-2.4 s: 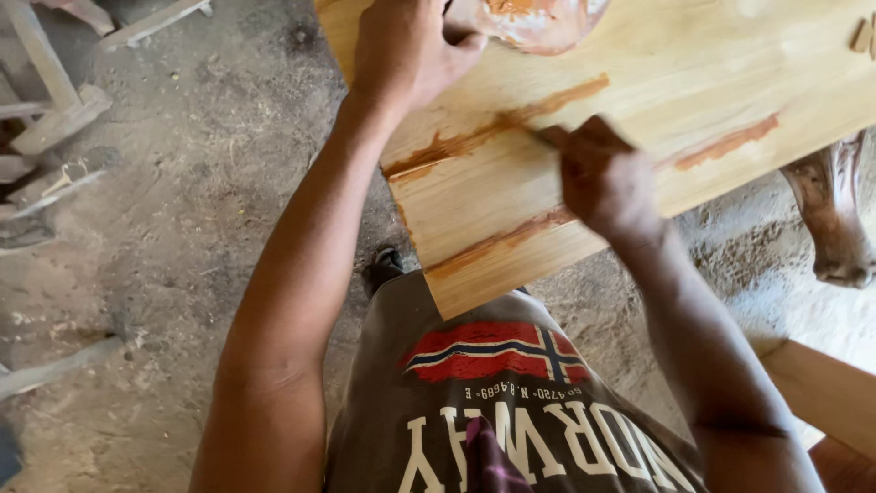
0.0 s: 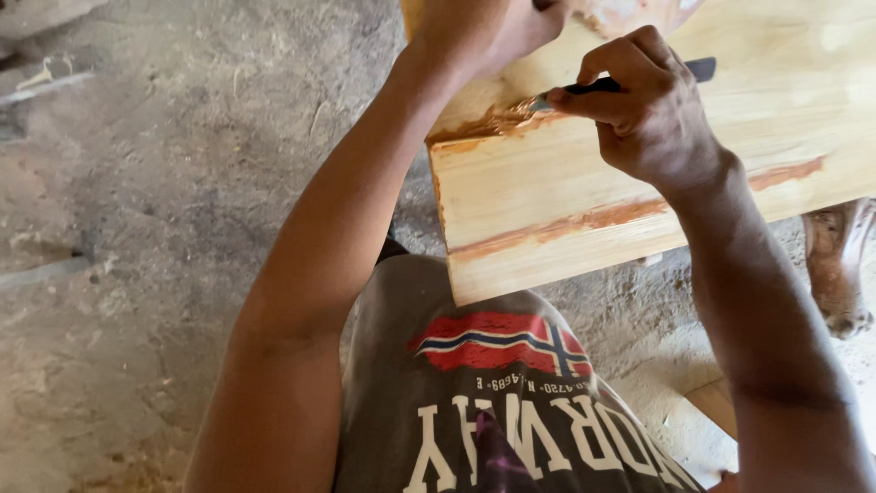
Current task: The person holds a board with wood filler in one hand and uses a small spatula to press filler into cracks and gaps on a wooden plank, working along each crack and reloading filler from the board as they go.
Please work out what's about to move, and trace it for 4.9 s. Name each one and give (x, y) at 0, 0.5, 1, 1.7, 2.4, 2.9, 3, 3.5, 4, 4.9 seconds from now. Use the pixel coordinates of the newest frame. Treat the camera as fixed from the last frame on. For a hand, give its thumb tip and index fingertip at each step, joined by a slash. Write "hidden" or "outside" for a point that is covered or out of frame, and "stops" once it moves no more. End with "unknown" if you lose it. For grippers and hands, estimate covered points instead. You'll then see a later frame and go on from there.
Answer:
round wooden paddle board with orange filler: hidden (635, 11) (620, 21) (601, 35) (607, 30) (604, 29) (604, 28) (603, 35) stops
small black-handled spatula: (602, 88) (591, 125) (633, 88) (623, 152) (542, 151) (605, 134) (620, 133) (591, 141) (548, 169) (606, 148)
right hand: (585, 91)/(560, 101) (587, 123)/(562, 124) (619, 90)/(590, 96) (610, 149)/(587, 136) (550, 178)/(543, 145) (614, 150)/(611, 132) (632, 142)/(630, 129) (606, 155)/(600, 133) (557, 186)/(547, 157) (621, 165)/(613, 142)

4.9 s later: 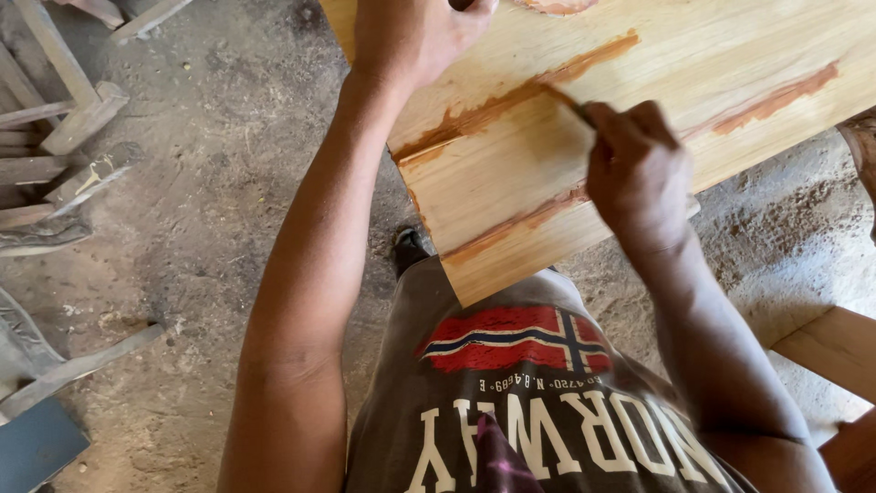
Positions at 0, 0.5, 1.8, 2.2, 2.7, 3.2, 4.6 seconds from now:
round wooden paddle board with orange filler: (557, 2) (555, 1) outside outside outside outside outside
small black-handled spatula: (586, 114) (546, 107) outside (633, 7) (623, 64) (568, 121) (646, 55)
right hand: (607, 127)/(592, 106) (560, 104)/(536, 104) (592, 33)/outside (658, 26)/(641, 1) (609, 82)/(588, 78) (591, 135)/(568, 118) (666, 90)/(653, 65)

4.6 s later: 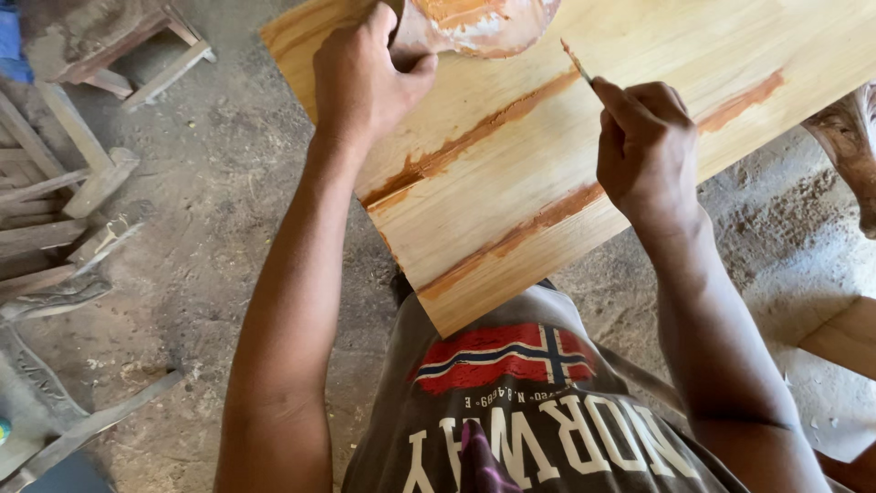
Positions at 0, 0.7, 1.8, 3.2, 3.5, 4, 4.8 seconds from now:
round wooden paddle board with orange filler: (482, 14) outside (485, 19) (491, 15) (490, 24) (470, 12) (497, 6)
small black-handled spatula: (591, 82) (499, 47) (615, 80) (632, 52) (627, 59) (622, 44) (570, 128)
left hand: (429, 54)/(394, 44) (431, 56)/(396, 47) (434, 53)/(398, 34) (432, 58)/(399, 35) (430, 60)/(397, 36) (416, 51)/(382, 39) (442, 65)/(410, 54)
right hand: (615, 111)/(599, 90) (527, 67)/(496, 33) (613, 82)/(595, 85) (624, 65)/(599, 72) (623, 70)/(601, 77) (627, 39)/(590, 62) (573, 160)/(569, 132)

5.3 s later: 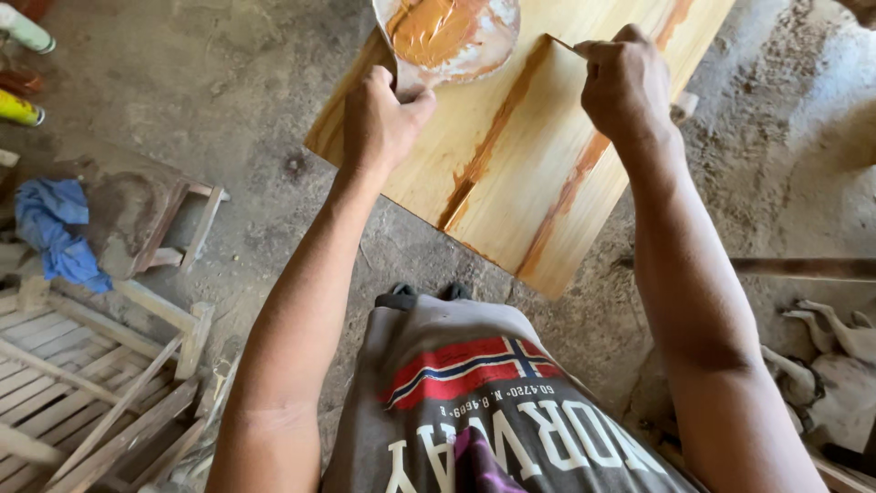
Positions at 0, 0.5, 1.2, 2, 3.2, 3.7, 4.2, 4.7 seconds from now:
round wooden paddle board with orange filler: (446, 27) (447, 32) (362, 86) (472, 122) (316, 98) (331, 100) (331, 102) (314, 112)
small black-handled spatula: (575, 49) (538, 152) (567, 229) (516, 175) (519, 195) (525, 191) (526, 167) (543, 122)
left hand: (428, 86)/(403, 93) (430, 87)/(405, 89) (356, 206)/(341, 178) (415, 238)/(406, 203) (324, 221)/(304, 194) (332, 220)/(311, 189) (330, 222)/(308, 194) (320, 230)/(297, 203)
right hand: (600, 59)/(578, 47) (557, 163)/(539, 152) (578, 247)/(576, 225) (538, 196)/(524, 166) (543, 222)/(523, 195) (549, 204)/(528, 191) (554, 176)/(529, 167) (532, 142)/(504, 149)

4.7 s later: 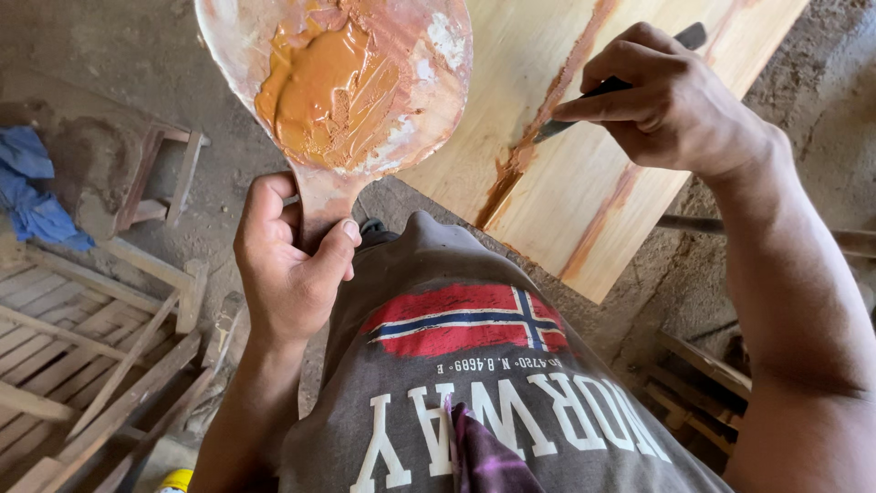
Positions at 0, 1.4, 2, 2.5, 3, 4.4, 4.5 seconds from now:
round wooden paddle board with orange filler: (335, 77) (295, 81) outside outside outside outside outside
small black-handled spatula: (609, 88) (562, 82) (572, 241) (524, 199) (487, 257) (483, 266) (495, 254)
left hand: (348, 224)/(320, 192) (329, 224)/(295, 198) (251, 11)/outside outside outside outside outside
right hand: (590, 110)/(559, 120) (548, 119)/(520, 132) (572, 257)/(584, 242) (461, 251)/(524, 210) (432, 277)/(484, 264) (432, 289)/(477, 272) (446, 279)/(493, 260)

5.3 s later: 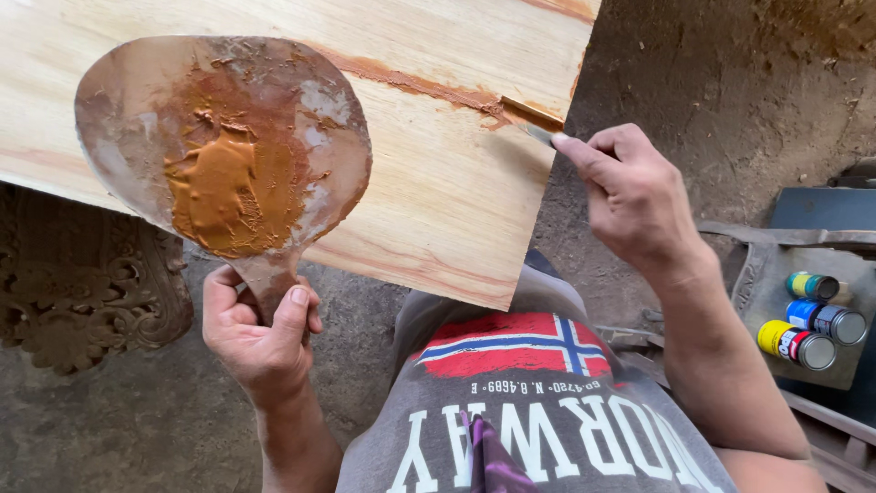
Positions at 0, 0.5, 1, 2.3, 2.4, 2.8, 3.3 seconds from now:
small black-handled spatula: (554, 140) (537, 125) (560, 113) (575, 138) (562, 146) (530, 134) (542, 110)
right hand: (588, 171)/(560, 144) (575, 157)/(540, 124) (595, 142)/(570, 117) (596, 169)/(583, 135) (576, 174)/(566, 138) (547, 172)/(542, 133) (571, 149)/(556, 102)

